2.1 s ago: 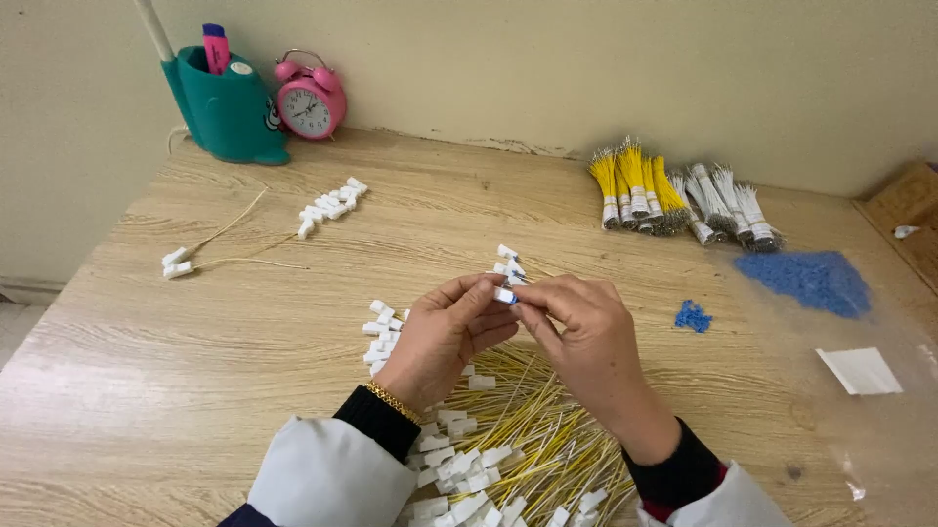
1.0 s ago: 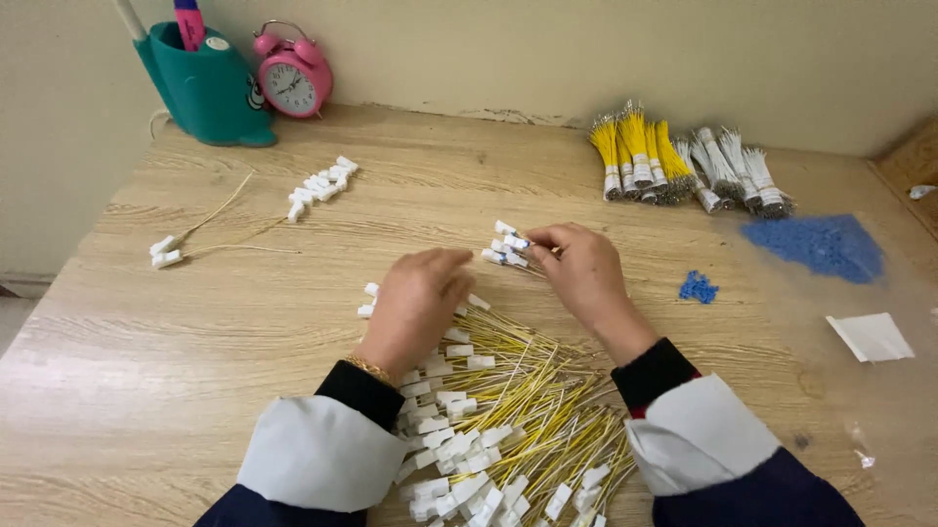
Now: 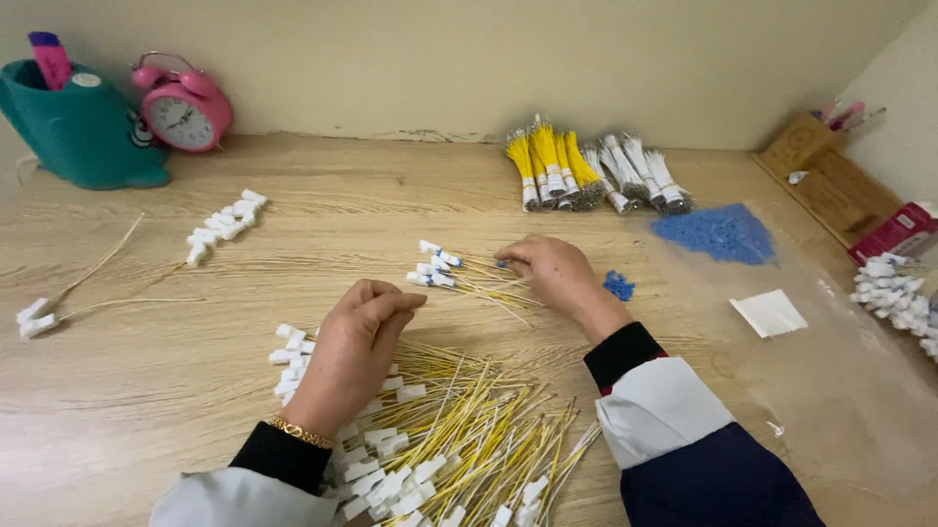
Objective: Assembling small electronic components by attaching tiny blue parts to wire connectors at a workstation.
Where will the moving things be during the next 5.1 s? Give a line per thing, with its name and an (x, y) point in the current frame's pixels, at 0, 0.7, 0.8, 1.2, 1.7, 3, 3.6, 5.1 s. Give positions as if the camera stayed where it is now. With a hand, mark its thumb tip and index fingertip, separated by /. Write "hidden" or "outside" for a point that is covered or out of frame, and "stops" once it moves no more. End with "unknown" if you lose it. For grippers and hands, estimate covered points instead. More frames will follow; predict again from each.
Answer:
white wire connector: hidden (396, 288) (404, 289) (420, 296) (434, 306) (427, 320) (430, 317) (442, 283)
tiny blue plastic insert: (501, 263) (477, 279) (473, 282) (452, 296) (442, 308) (432, 320) (440, 315) (454, 284)
left hand: (406, 312)/(423, 302) (394, 299)/(391, 278) (397, 298)/(396, 283) (409, 299)/(414, 287) (422, 307)/(424, 296) (432, 319)/(421, 306) (416, 307)/(433, 300) (387, 296)/(385, 268)
right hand: (510, 266)/(498, 261) (521, 253)/(523, 245) (544, 238)/(542, 226) (441, 306)/(439, 291) (428, 318)/(432, 301) (428, 330)/(425, 314) (434, 324)/(431, 315) (456, 281)/(465, 270)

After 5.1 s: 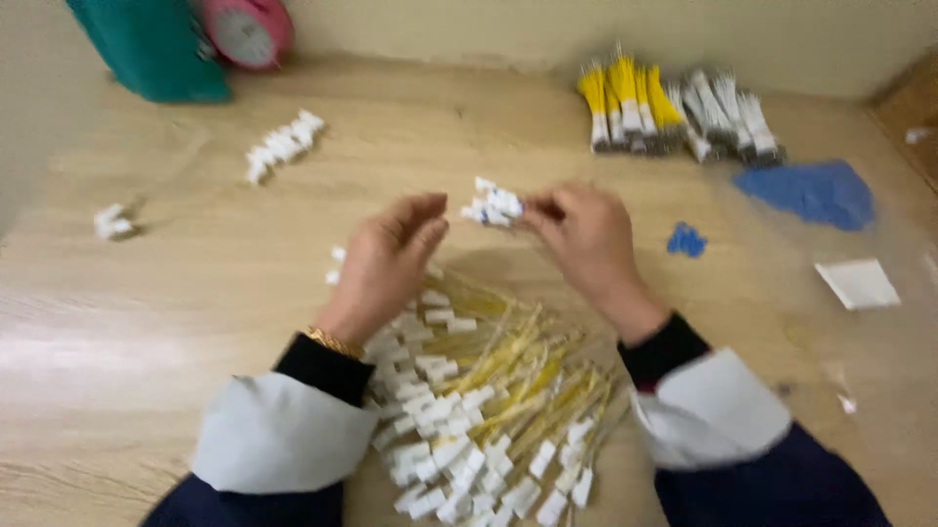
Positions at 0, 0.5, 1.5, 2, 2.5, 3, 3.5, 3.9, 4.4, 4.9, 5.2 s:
white wire connector: (498, 218) (522, 238) stops
white wire connector: hidden hidden (547, 473) (548, 468) (513, 284) (434, 236) (437, 239) (445, 241) (461, 251) (467, 256) (466, 258)
tiny blue plastic insert: (511, 220) (536, 240) stops
tiny blue plastic insert: hidden hidden hidden hidden hidden hidden (656, 243) (607, 247) (504, 256) (492, 251) (490, 255)
left hand: (445, 224)/(444, 196) (478, 262)/(496, 242) outside outside (498, 284)/(508, 276) (427, 241)/(431, 228) (430, 245)/(434, 233) (438, 246)/(443, 229) (450, 252)/(453, 235) (453, 254)/(463, 244) (452, 254)/(464, 244)
right hand: (516, 216)/(525, 205) (600, 211)/(593, 203) (547, 470)/(542, 445) (559, 463)/(558, 450) (527, 295)/(531, 294) (683, 236)/(667, 231) (667, 243)/(656, 239) (667, 228)/(666, 222) (515, 274)/(497, 260) (499, 259)/(486, 249) (483, 262)/(475, 259)

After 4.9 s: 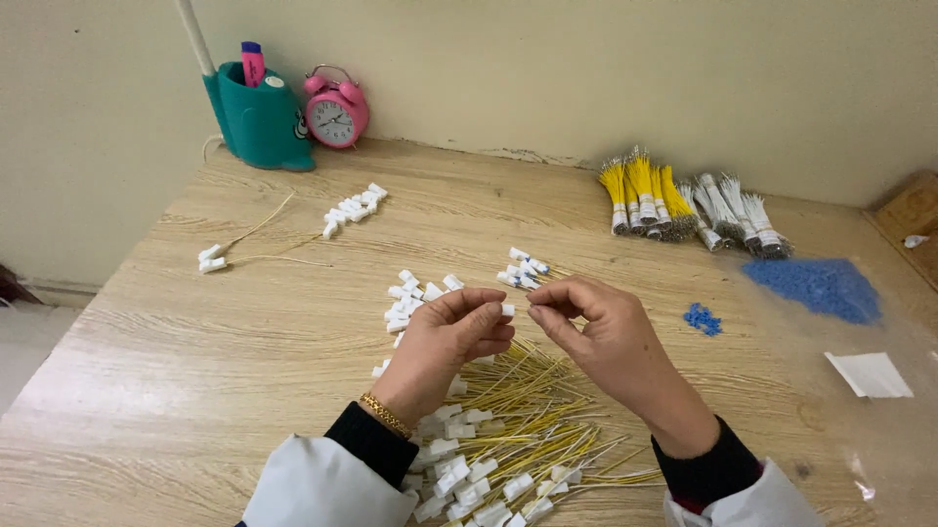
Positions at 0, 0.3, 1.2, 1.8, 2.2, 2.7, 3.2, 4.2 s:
white wire connector: (507, 310) (507, 311) (514, 317) (515, 328) (518, 317) (554, 257) stops
white wire connector: hidden hidden hidden hidden hidden (550, 482) (537, 508) (517, 328)
tiny blue plastic insert: (531, 307) (529, 310) (523, 317) (521, 331) (522, 319) (558, 263) stops
left hand: (498, 306)/(505, 300) (498, 305)/(506, 299) (506, 315)/(509, 308) (509, 329)/(511, 323) (511, 320)/(514, 305) (501, 320)/(501, 295) (507, 324)/(515, 304) (511, 331)/(522, 326)
right hand: (539, 312)/(528, 302) (525, 314)/(519, 310) (525, 323)/(522, 294) (520, 331)/(509, 309) (522, 326)/(524, 295) (574, 279)/(563, 263) (539, 500)/(552, 484) (716, 286)/(704, 296)

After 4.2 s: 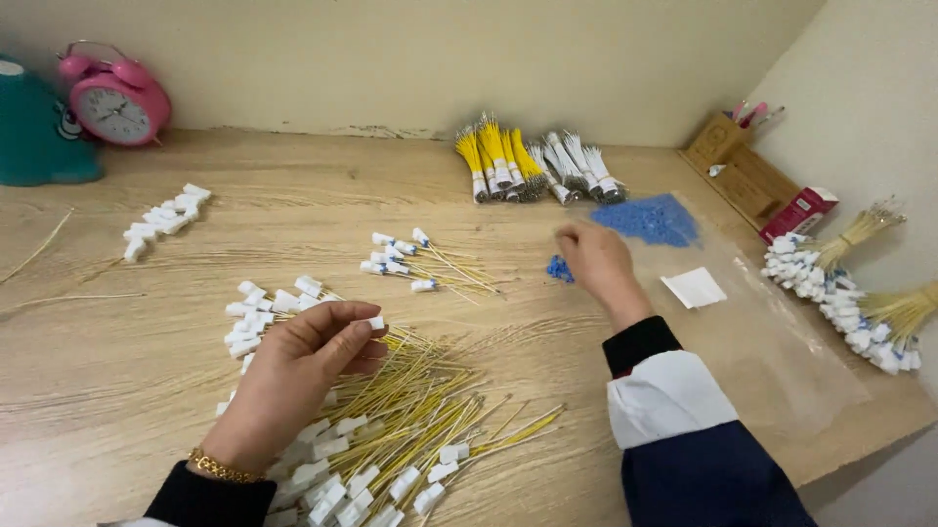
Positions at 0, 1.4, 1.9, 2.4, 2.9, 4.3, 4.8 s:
tiny blue plastic insert: hidden (394, 315) (393, 316) (392, 318) (384, 319) (370, 317) (374, 329)
right hand: (566, 238)/(558, 249) (393, 325)/(394, 306) (388, 333)/(383, 317) (396, 331)/(387, 310) (387, 333)/(377, 317) (383, 329)/(377, 313) (374, 336)/(371, 327)

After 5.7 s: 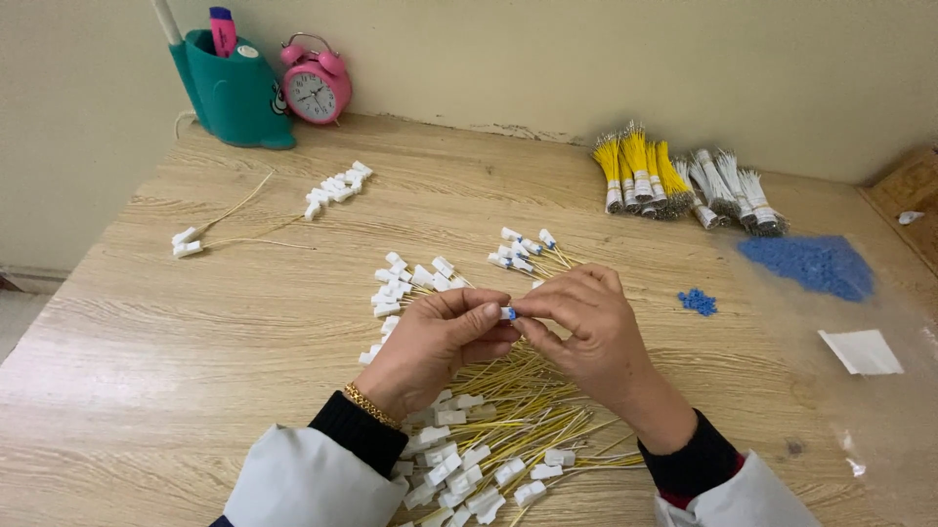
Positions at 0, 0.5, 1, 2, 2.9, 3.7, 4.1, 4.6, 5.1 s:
white wire connector: (504, 313) (505, 310) (505, 313) (503, 316) (507, 310) (518, 217) stops
white wire connector: (558, 457) (558, 457) (558, 457) (558, 457) (558, 457) (558, 457) (557, 457) (525, 329) (497, 313)
tiny blue plastic insert: (511, 313) (517, 312) (515, 315) (513, 317) (515, 310) (526, 221) stops
left hand: (498, 307)/(508, 304) (491, 302)/(505, 299) (497, 308)/(506, 303) (493, 308)/(504, 307) (499, 306)/(510, 299) (491, 305)/(505, 288) (499, 314)/(510, 296) (516, 319)/(519, 300) (484, 298)/(501, 305)
right hand: (518, 319)/(514, 311) (520, 317)/(517, 308) (521, 321)/(517, 312) (519, 321)/(512, 314) (520, 314)/(511, 308) (567, 475)/(572, 454) (572, 468)/(584, 462) (530, 342)/(547, 336) (689, 266)/(684, 275)

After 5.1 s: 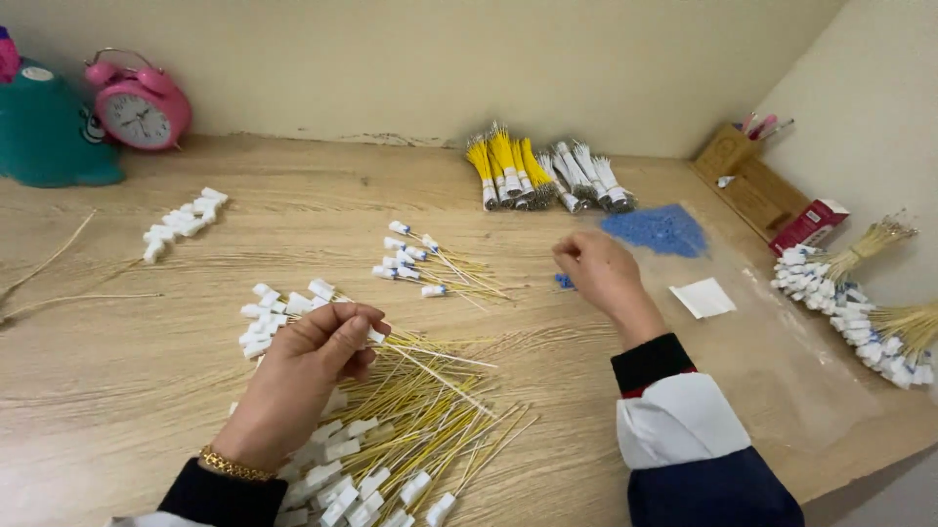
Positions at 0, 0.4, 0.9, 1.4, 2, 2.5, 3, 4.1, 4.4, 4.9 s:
tiny blue plastic insert: hidden hidden (479, 289) (391, 323) (399, 322) (391, 324) (392, 327) (374, 333) (380, 324) (383, 325)
left hand: (362, 321)/(382, 324) (361, 315)/(379, 319) (372, 319)/(377, 318) (376, 319)/(380, 315) (374, 320)/(379, 310) (371, 323)/(377, 302) (376, 329)/(382, 317) (377, 327)/(365, 318) (364, 313)/(373, 309) (363, 315)/(378, 308)
right hand: (559, 252)/(557, 261) (556, 275)/(556, 284) (476, 301)/(477, 282) (390, 331)/(394, 319) (403, 320)/(400, 316) (396, 329)/(396, 319) (396, 334)/(398, 321) (374, 340)/(376, 327) (386, 330)/(384, 320) (391, 324)/(385, 318)

